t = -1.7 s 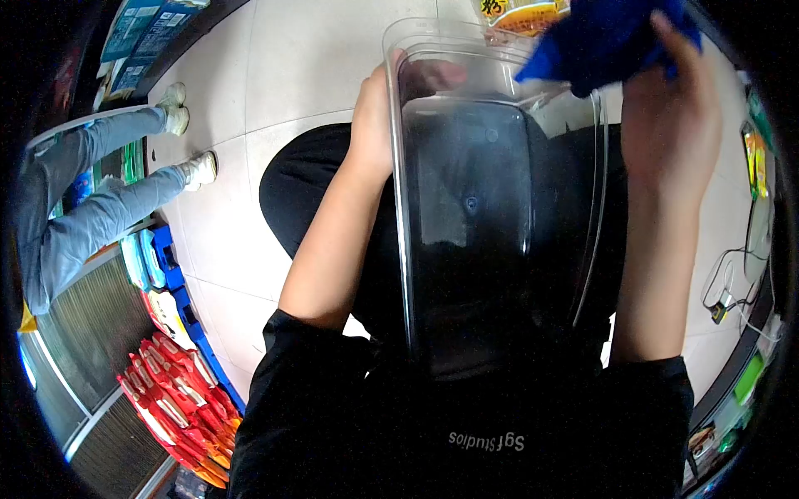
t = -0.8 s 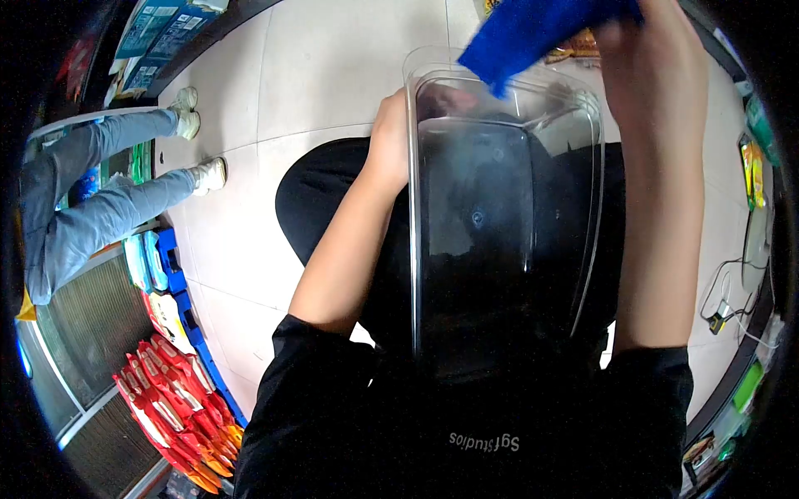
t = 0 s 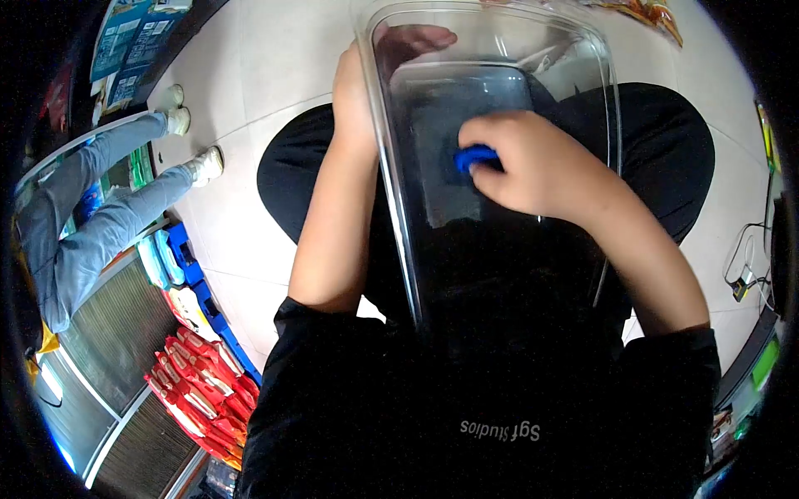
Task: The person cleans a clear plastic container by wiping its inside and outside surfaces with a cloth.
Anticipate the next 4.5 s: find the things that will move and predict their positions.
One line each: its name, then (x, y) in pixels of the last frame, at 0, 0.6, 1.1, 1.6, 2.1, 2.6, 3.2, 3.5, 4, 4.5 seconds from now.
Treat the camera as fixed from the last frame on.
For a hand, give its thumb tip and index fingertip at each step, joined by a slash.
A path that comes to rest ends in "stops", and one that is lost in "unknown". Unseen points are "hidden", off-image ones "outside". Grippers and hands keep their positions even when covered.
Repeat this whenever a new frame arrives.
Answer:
blue cloth: (474, 158) (503, 95) (484, 124) (496, 108) (496, 108) (497, 110) (498, 154) (477, 120) (477, 86) (486, 126)
left hand: (380, 20)/(440, 35) (367, 20)/(440, 46) (368, 26)/(439, 51) (367, 29)/(445, 55) (364, 31)/(445, 56) (363, 33)/(445, 55) (363, 35)/(439, 50) (343, 46)/(406, 20) (378, 86)/(413, 28) (364, 90)/(403, 28)
right hand: (466, 159)/(463, 141) (414, 97)/(401, 79) (438, 180)/(417, 157) (440, 153)/(431, 128) (437, 147)/(424, 121) (436, 148)/(421, 120) (462, 226)/(438, 210) (435, 176)/(405, 144) (469, 126)/(457, 105) (437, 169)/(419, 150)

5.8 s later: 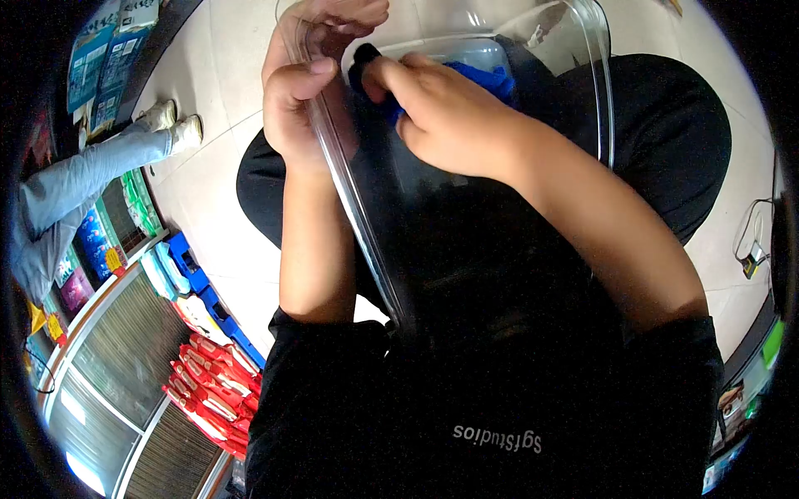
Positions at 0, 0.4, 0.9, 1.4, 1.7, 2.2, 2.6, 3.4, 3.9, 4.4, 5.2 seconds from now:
clear plastic container: (459, 152) (459, 155) (460, 157) (465, 159) (463, 168) (471, 193) (471, 194) (484, 202) (486, 200) (479, 185) (457, 184)
blue cloth: (464, 79) (466, 80) (467, 112) (478, 84) (477, 78) (476, 69) (515, 176) (412, 164) (418, 272) (396, 191) (538, 185)
left hand: (303, 76)/outside (309, 71)/outside (307, 72)/outside (325, 68)/outside (316, 57)/outside (316, 56)/outside (328, 58)/outside (321, 62)/outside (324, 58)/outside (297, 58)/outside (152, 184)/(145, 66)
right hand: (403, 106)/(381, 82) (397, 104)/(382, 79) (450, 190)/(418, 172) (483, 86)/(466, 66) (421, 97)/(402, 88) (503, 84)/(490, 61) (533, 215)/(536, 210) (408, 170)/(407, 147) (420, 282)/(410, 267) (397, 199)/(393, 183) (543, 186)/(525, 142)

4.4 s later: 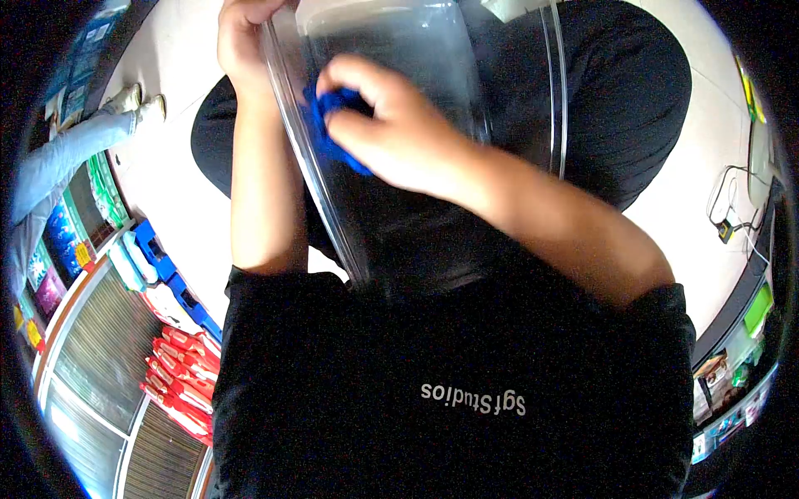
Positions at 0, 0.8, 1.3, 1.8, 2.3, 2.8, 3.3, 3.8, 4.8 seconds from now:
clear plastic container: (418, 112) (378, 80) (426, 92) (412, 74) (375, 27) (128, 62) (291, 145) (309, 147) (309, 165)
blue cloth: (335, 122) (474, 97) (420, 245) (636, 170) (675, 93) (641, 1) hidden (251, 4) (280, 6)
left hand: (245, 5)/outside (111, 106)/(125, 7) (190, 99)/outside (213, 26)/outside (179, 45)/(166, 21) (83, 140)/(120, 54) (175, 188)/(201, 158) (200, 187)/(238, 155) (204, 178)/(229, 154)
right hand: (336, 129)/(332, 114) (479, 98)/(456, 57) (419, 249)/(407, 237) (580, 89)/(608, 84) (608, 74)/(645, 99) (314, 304)/(316, 281) unknown

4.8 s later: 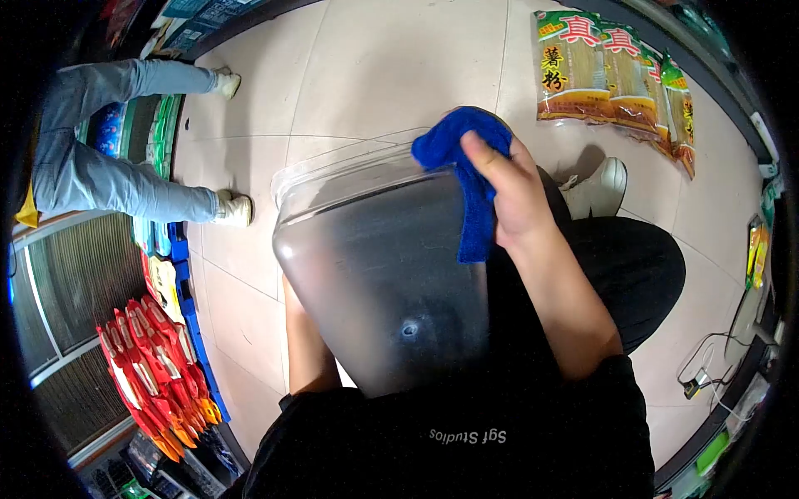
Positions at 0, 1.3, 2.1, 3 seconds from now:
clear plastic container: (387, 264) (416, 267) (414, 263) (499, 21)
blue cloth: (464, 168) (425, 241) (423, 321) (547, 113)
left hand: (294, 226)/(322, 217) (301, 224)/(344, 247) (299, 227)/(339, 251) outside
right hand: (476, 129)/(452, 120) (370, 279)/(338, 242) (414, 355)/(398, 348) (534, 124)/(574, 97)

